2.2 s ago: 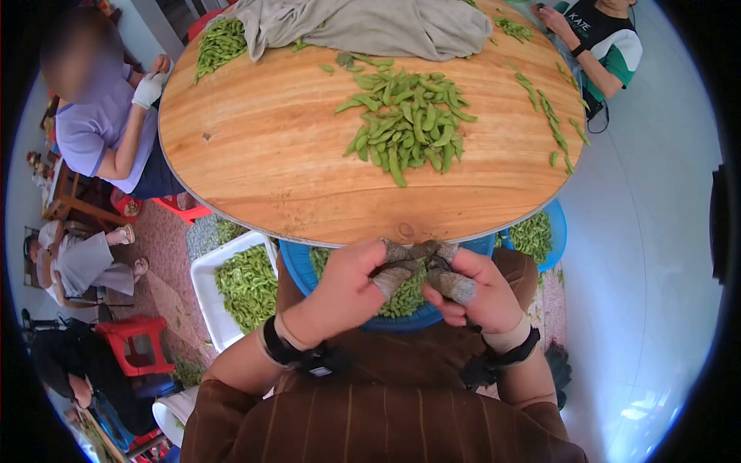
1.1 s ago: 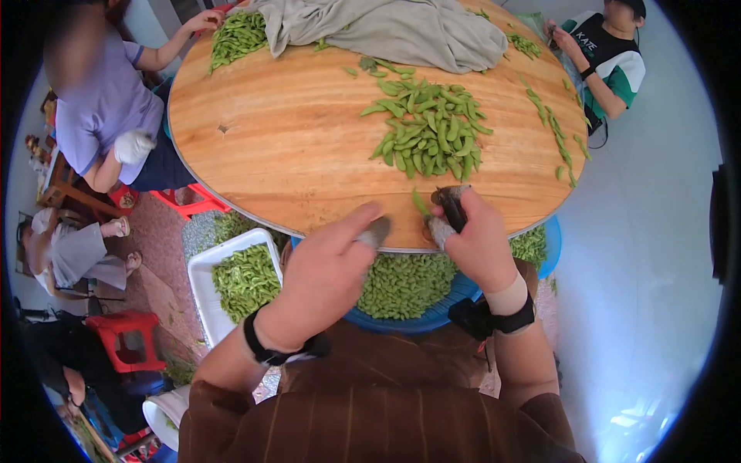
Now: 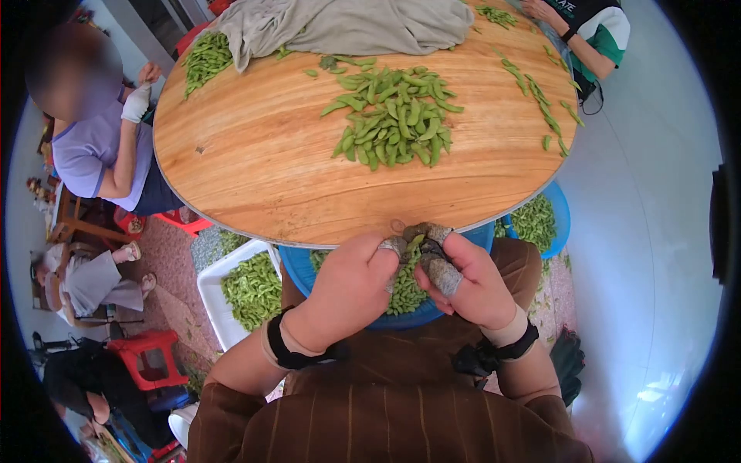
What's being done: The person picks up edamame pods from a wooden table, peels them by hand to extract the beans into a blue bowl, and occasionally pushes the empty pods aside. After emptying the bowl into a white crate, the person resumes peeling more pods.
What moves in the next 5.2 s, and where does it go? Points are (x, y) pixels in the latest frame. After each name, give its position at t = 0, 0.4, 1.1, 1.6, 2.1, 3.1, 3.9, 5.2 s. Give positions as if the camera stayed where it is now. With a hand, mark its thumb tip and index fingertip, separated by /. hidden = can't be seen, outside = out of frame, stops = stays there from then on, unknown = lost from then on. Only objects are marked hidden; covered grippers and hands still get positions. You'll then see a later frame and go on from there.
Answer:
small black cutting tool: (432, 249) (426, 266) (438, 270) (409, 284) (407, 286) (432, 261) (420, 270) (399, 285)
green edamame pod: (413, 247) (406, 263) (411, 276) (385, 290) hidden hidden hidden hidden
green edamame pod: hidden hidden hidden hidden hidden (381, 223) (401, 267) hidden
left hand: (382, 264)/(391, 250) (391, 283)/(384, 274) (384, 291)/(396, 293) (369, 300)/(367, 298) (316, 306)/(310, 302) (377, 240)/(383, 205) (380, 278)/(394, 235) (302, 233)/(305, 216)
right hand: (431, 271)/(412, 247) (422, 279)/(408, 272) (421, 284)/(430, 263) (405, 297)/(410, 280) (393, 302)/(403, 286) (424, 282)/(423, 268) (417, 294)/(406, 277) (402, 291)/(397, 277)

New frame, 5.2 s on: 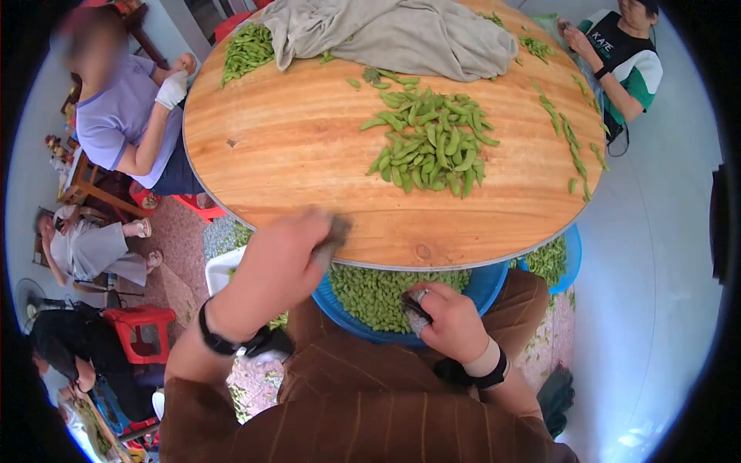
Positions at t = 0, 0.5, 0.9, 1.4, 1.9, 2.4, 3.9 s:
small black cutting tool: (416, 308) (428, 311) (451, 281) (454, 285) (451, 288) (443, 297) (415, 305)
green edamame pod: hidden (373, 175) (431, 267) (437, 279) (432, 281) (423, 293) hidden
left hand: (333, 249)/(338, 232) (363, 200)/(361, 179) (412, 284)/(419, 271) (407, 295)/(414, 281) (403, 295)/(406, 279) (407, 308)/(408, 299) (353, 249)/(349, 235)
right hand: (417, 314)/(415, 300) (421, 325)/(420, 308) (445, 301)/(436, 265) (448, 299)/(435, 275) (445, 300)/(434, 284) (439, 305)/(427, 295) (416, 312)/(415, 293)

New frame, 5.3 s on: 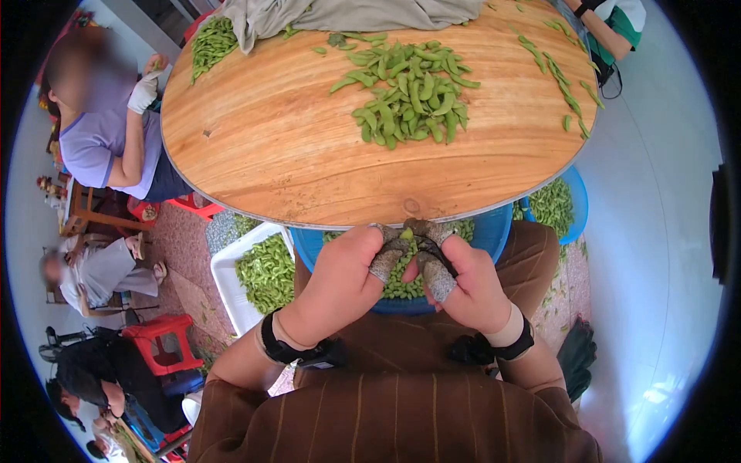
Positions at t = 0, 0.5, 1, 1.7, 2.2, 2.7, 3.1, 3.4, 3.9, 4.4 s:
small black cutting tool: (433, 251) (435, 270) (429, 256) (432, 269) (448, 247) (419, 268) (418, 264) (420, 262) (425, 267) (434, 252)
green edamame pod: (406, 235) (409, 253) hidden hidden hidden hidden hidden hidden hidden hidden
left hand: (384, 257)/(394, 247) (394, 255)/(399, 259) (375, 273)/(376, 284) (364, 124)/(370, 112) (393, 285)/(386, 272) (385, 278)/(397, 268) (380, 280)/(387, 277) (388, 289)/(386, 276) (390, 273)/(393, 286) (371, 291)/(390, 291)
right hand: (424, 274)/(414, 243) (422, 280)/(418, 251) (419, 268)/(429, 256) (436, 280)/(438, 266) (426, 264)/(424, 252) (414, 288)/(402, 262) (415, 284)/(399, 266) (420, 280)/(403, 270) (427, 280)/(405, 269) (425, 270)/(435, 249)

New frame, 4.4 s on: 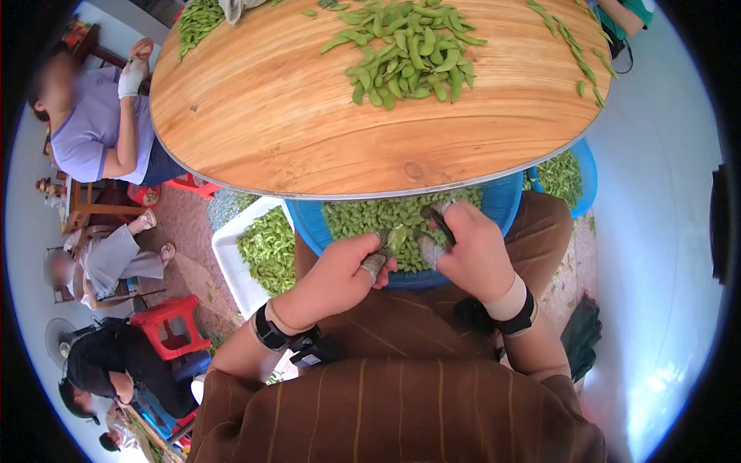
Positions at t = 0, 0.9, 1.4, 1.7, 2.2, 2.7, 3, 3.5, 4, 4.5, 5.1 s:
small black cutting tool: (440, 223) (487, 141) (485, 142) (468, 202) (453, 212) (445, 222) (446, 215) (465, 232) (433, 229) (429, 235) (445, 222)
green edamame pod: hidden hidden (450, 128) (418, 173) (419, 191) (424, 217) (428, 207) (429, 228) (404, 247) (404, 243) (405, 233)
left hand: (371, 267)/(391, 266) (280, 249)/(269, 230) (406, 214)/(417, 193) (412, 199)/(422, 196) (407, 221)/(421, 220) (407, 256)/(408, 241) (392, 229)/(398, 217) (407, 251)/(416, 257) (381, 262)/(395, 265) (385, 256)/(384, 252) (383, 245)/(387, 250)
right hand: (430, 242)/(441, 219) (467, 149)/(479, 137) (460, 158)/(477, 138) (441, 223)/(444, 185) (450, 231)/(427, 192) (449, 229)/(431, 225) (439, 230)/(434, 229) (441, 247)/(440, 220) (425, 244)/(436, 229) (417, 250)/(431, 240) (427, 236)/(427, 224)

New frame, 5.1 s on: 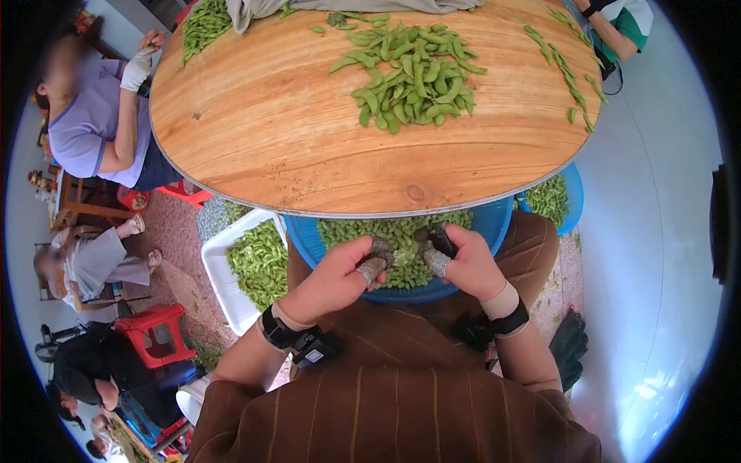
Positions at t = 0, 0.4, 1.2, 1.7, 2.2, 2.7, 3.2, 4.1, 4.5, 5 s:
small black cutting tool: (441, 241) (429, 242) (407, 249) (408, 247) (431, 250) (443, 253) (460, 236) (448, 250) (445, 256) (453, 249)
green edamame pod: (404, 251) (402, 263) (373, 261) (385, 252) hidden hidden hidden hidden hidden hidden
green edamame pod: hidden hidden hidden hidden hidden hidden (418, 202) (427, 244) (422, 254) (422, 251)
left hand: (383, 263)/(387, 267) (373, 269)/(378, 268) (356, 274)/(361, 269) (372, 264)/(381, 250) (278, 263)/(279, 259) (357, 111)/(348, 103) (395, 238)/(405, 218) (404, 267)/(408, 253) (407, 271)/(402, 260) (401, 269)/(410, 275)
right hand: (425, 255)/(424, 243) (417, 262)/(414, 256) (393, 267)/(388, 258) (391, 266)/(395, 249) (415, 265)/(413, 267) (431, 267)/(434, 267) (445, 255)/(441, 248) (442, 268)/(424, 245) (441, 268)/(429, 265) (447, 268)/(433, 254)

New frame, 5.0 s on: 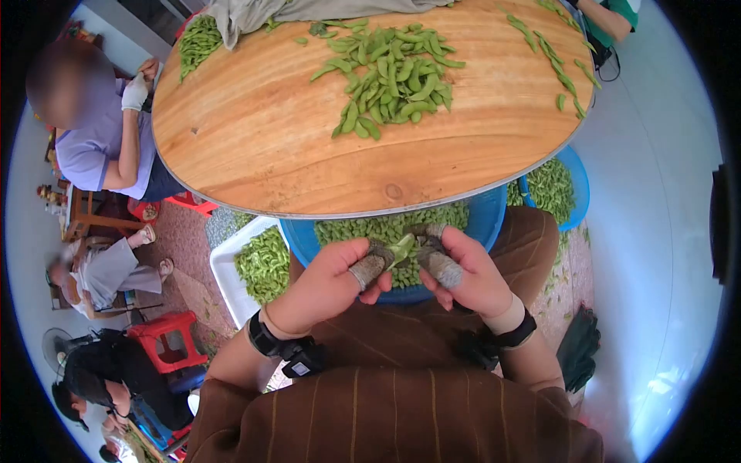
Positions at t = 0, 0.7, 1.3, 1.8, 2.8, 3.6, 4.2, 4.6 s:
small black cutting tool: (431, 244) (412, 245) (413, 252) (406, 246) (436, 236) (429, 236) (425, 241) (421, 251)
green edamame pod: (401, 248) (387, 254) (387, 268) (368, 259) hidden hidden hidden hidden
green edamame pod: hidden hidden hidden hidden (361, 202) (388, 216) (398, 227) (402, 248)
left hand: (380, 266)/(391, 271) (359, 274)/(379, 275) (362, 279)/(367, 256) (341, 290)/(345, 270) (335, 217)/(343, 198) (375, 238)/(386, 223) (364, 247)/(386, 235) (380, 263)/(389, 263)
right hand: (424, 264)/(412, 250) (404, 256)/(414, 241) (408, 272)/(408, 260) (403, 259)/(405, 247) (413, 245)/(415, 221) (413, 254)/(420, 221) (420, 266)/(404, 239) (424, 261)/(403, 251)

